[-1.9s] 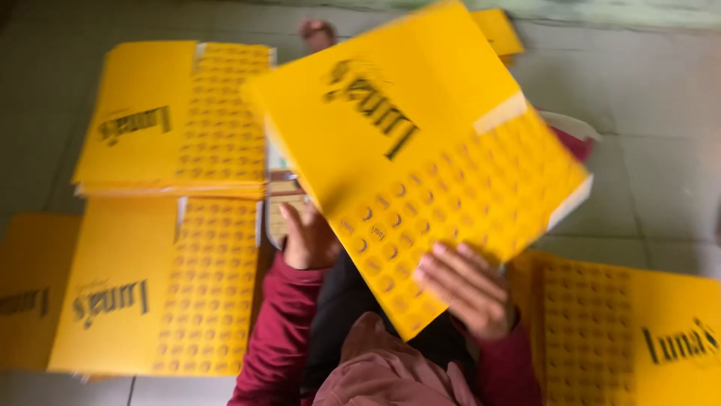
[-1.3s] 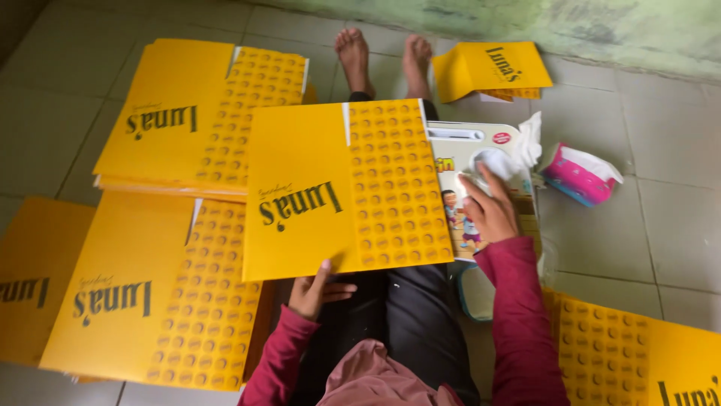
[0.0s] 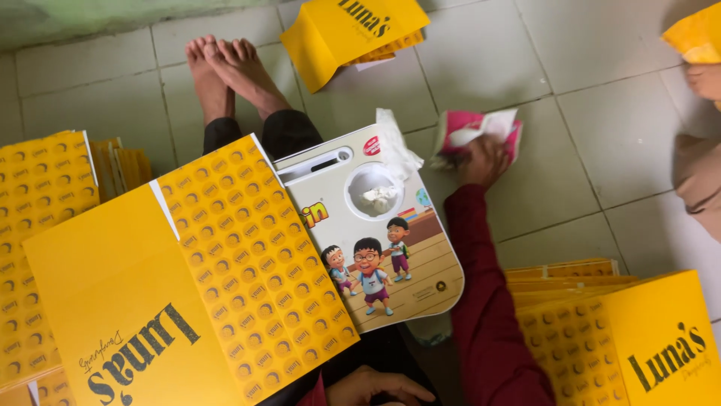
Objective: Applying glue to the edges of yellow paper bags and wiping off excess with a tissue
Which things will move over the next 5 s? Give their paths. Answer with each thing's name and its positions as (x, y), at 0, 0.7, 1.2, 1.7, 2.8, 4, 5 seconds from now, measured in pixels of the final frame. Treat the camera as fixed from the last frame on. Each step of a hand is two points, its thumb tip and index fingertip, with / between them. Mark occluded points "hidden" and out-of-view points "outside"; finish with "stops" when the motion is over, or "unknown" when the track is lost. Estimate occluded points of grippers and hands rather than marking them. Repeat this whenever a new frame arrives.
yellow Luna's paper bag: (191, 288) (191, 288) (191, 288) (207, 290) (230, 271) (221, 264) (225, 266)
pink tissue pack: (479, 136) (464, 213) stops
large white tissue sheet: (487, 126) (492, 163) (386, 180) (381, 192) stops
left hand: (365, 307)/(369, 288) outside outside outside outside/(208, 398) (196, 401)/(210, 395) (200, 402)/(206, 397)
right hand: (469, 154)/(470, 148) (498, 196)/(493, 176) (372, 207)/(362, 186) outside/(236, 403) (454, 349)/(453, 333) (475, 349)/(476, 331) (460, 321)/(454, 312)

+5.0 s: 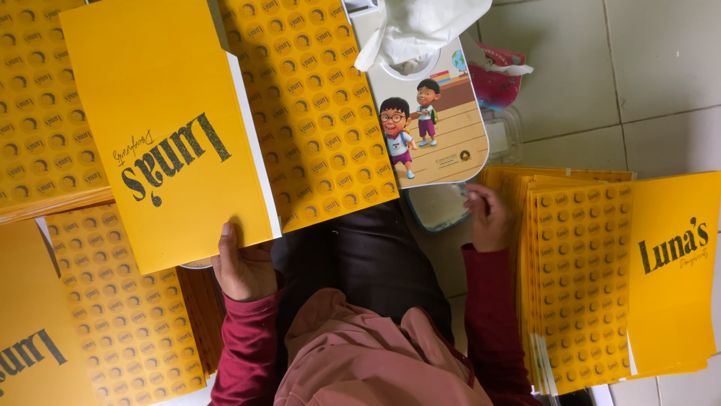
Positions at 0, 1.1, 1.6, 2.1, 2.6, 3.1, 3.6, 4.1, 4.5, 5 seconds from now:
yellow Luna's paper bag: (237, 118) (262, 119) (254, 131) (246, 127) (242, 126) (241, 125) (238, 130) (237, 126) (241, 127) (243, 128)
thin glue applicator stick: hidden hidden (458, 213) (283, 211) (274, 170) (281, 207) (264, 127) (264, 119) (264, 108) (258, 78)
left hand: (221, 224)/(227, 223) (247, 228)/(235, 215) (256, 230)/(239, 210) (261, 230)/(244, 213) stops
right hand: (476, 194)/(471, 186) (444, 208)/(442, 210) (491, 212)/(485, 210) (305, 200)/(291, 200) (296, 157)/(283, 163) (303, 189)/(285, 197) (283, 112)/(272, 118) (281, 102)/(271, 110) (278, 86)/(269, 96) (270, 58)/(263, 67)

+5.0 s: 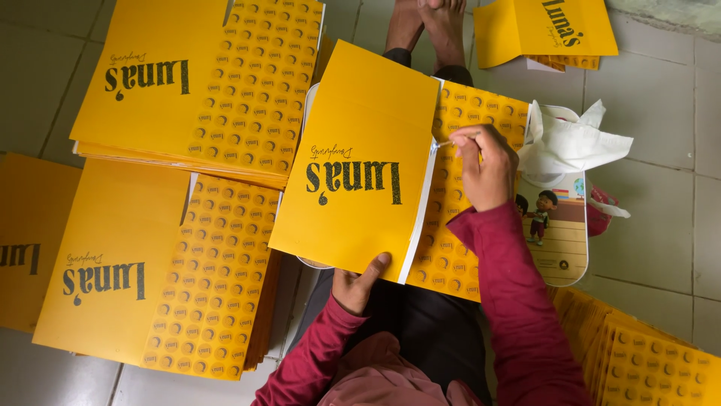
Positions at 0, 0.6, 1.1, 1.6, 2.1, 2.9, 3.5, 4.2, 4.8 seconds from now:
thin glue applicator stick: (446, 143) (443, 155) (440, 179) (436, 203) (425, 243) (413, 274) (416, 260) (409, 289) (646, 318)
left hand: (381, 253)/(374, 238) (381, 252)/(374, 238) (380, 252)/(374, 238) (381, 254)/(373, 237) (382, 253)/(374, 235) (384, 254)/(374, 234) (384, 256)/(377, 238) (385, 256)/(375, 236) (373, 265)/(366, 236)
right hand: (466, 134)/(453, 138) (462, 144)/(451, 149) (463, 173)/(447, 176) (463, 198)/(446, 199) (452, 247)/(434, 247) (430, 281)/(420, 282) (432, 270)/(425, 271) (431, 293)/(423, 295) (667, 335)/(669, 332)

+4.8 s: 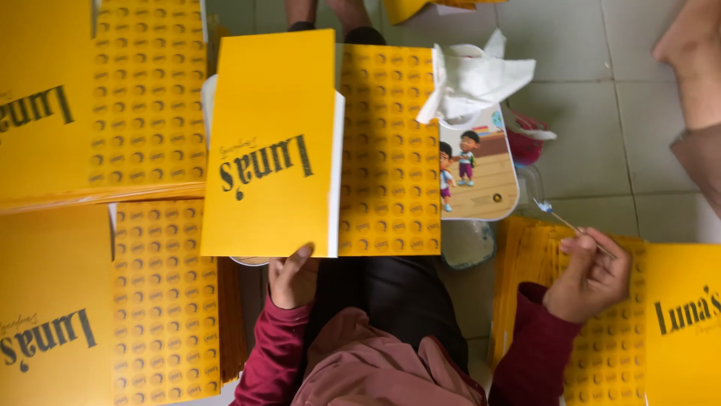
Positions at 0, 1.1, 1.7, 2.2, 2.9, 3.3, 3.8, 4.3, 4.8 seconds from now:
yellow Luna's paper bag: (324, 149) (323, 139) (325, 141) (324, 139) (309, 147) stops
large white tissue sheet: (475, 82) (475, 82) (543, 6) (443, 113) stops
small crumpled white tissue: hidden hidden (495, 53) (495, 53) (464, 109) (402, 155) (350, 159) (350, 173) (355, 189)
left hand: (307, 246)/(294, 218) (304, 250)/(297, 237) (316, 236)/(326, 243) (316, 233)/(323, 246) (320, 230)/(325, 244) (319, 231)/(319, 218) stops
right hand: (588, 235)/(590, 232) (528, 206)/(522, 190) (555, 30)/(556, 40) (497, 51)/(508, 47) (437, 107)/(441, 87) (374, 153)/(364, 145) (331, 159)/(324, 164) (332, 178)/(292, 169) (340, 191)/(296, 179)

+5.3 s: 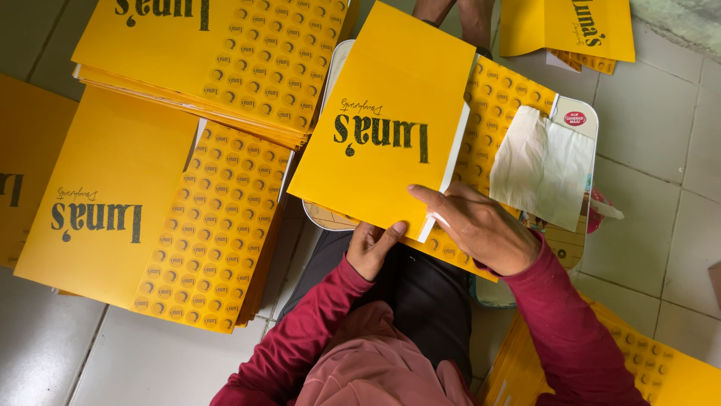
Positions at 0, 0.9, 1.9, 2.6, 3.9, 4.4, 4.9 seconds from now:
yellow Luna's paper bag: (426, 142) (428, 141) (441, 145) (448, 129) (441, 138) (439, 135) (438, 131)
small crumpled white tissue: (435, 217) (469, 223) (568, 229) stops
thin glue applicator stick: hidden hidden hidden hidden (515, 287) (463, 250) (460, 243)
left hand: (401, 221)/(407, 210) (398, 222)/(403, 212) (400, 220)/(397, 206) (393, 204)/(389, 183) (403, 209)/(398, 206) (415, 202)/(411, 205) (418, 203)/(413, 204)
right hand: (441, 211)/(409, 188) (449, 219)/(437, 214) (648, 255)/(650, 247) (535, 271)/(535, 267) (532, 295)/(532, 290) (480, 274)/(484, 273) (475, 263)/(479, 263)

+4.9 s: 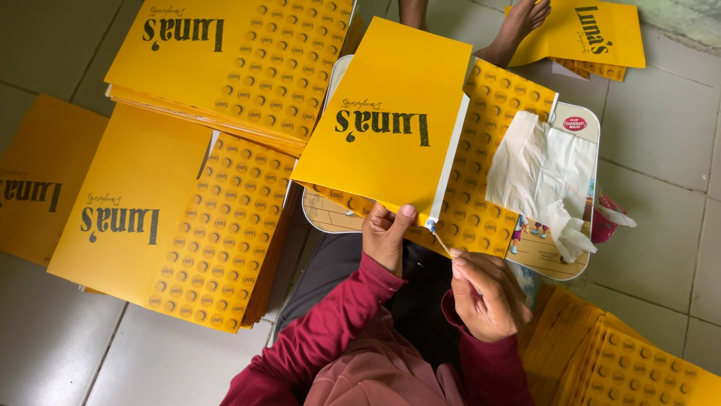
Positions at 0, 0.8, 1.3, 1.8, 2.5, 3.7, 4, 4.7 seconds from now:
small crumpled white tissue: (569, 235) (569, 235) (569, 235) (569, 235) (569, 235) (569, 235) (577, 238) (431, 238)
thin glue applicator stick: (443, 242) (451, 242) (461, 259) (456, 242) hidden hidden hidden hidden
left hand: (411, 207)/(406, 208) (415, 210)/(407, 213) (416, 210)/(410, 215) (422, 213)/(416, 215) (399, 216)/(395, 208) (398, 215)/(395, 204) (406, 212)/(403, 204) (418, 209)/(414, 209)
right hand: (458, 262)/(460, 261) (470, 257)/(470, 256) (481, 273)/(482, 272) (473, 247)/(467, 247) (625, 318)/(624, 310) (608, 270)/(619, 256) (577, 230)/(588, 235) (438, 238)/(437, 229)

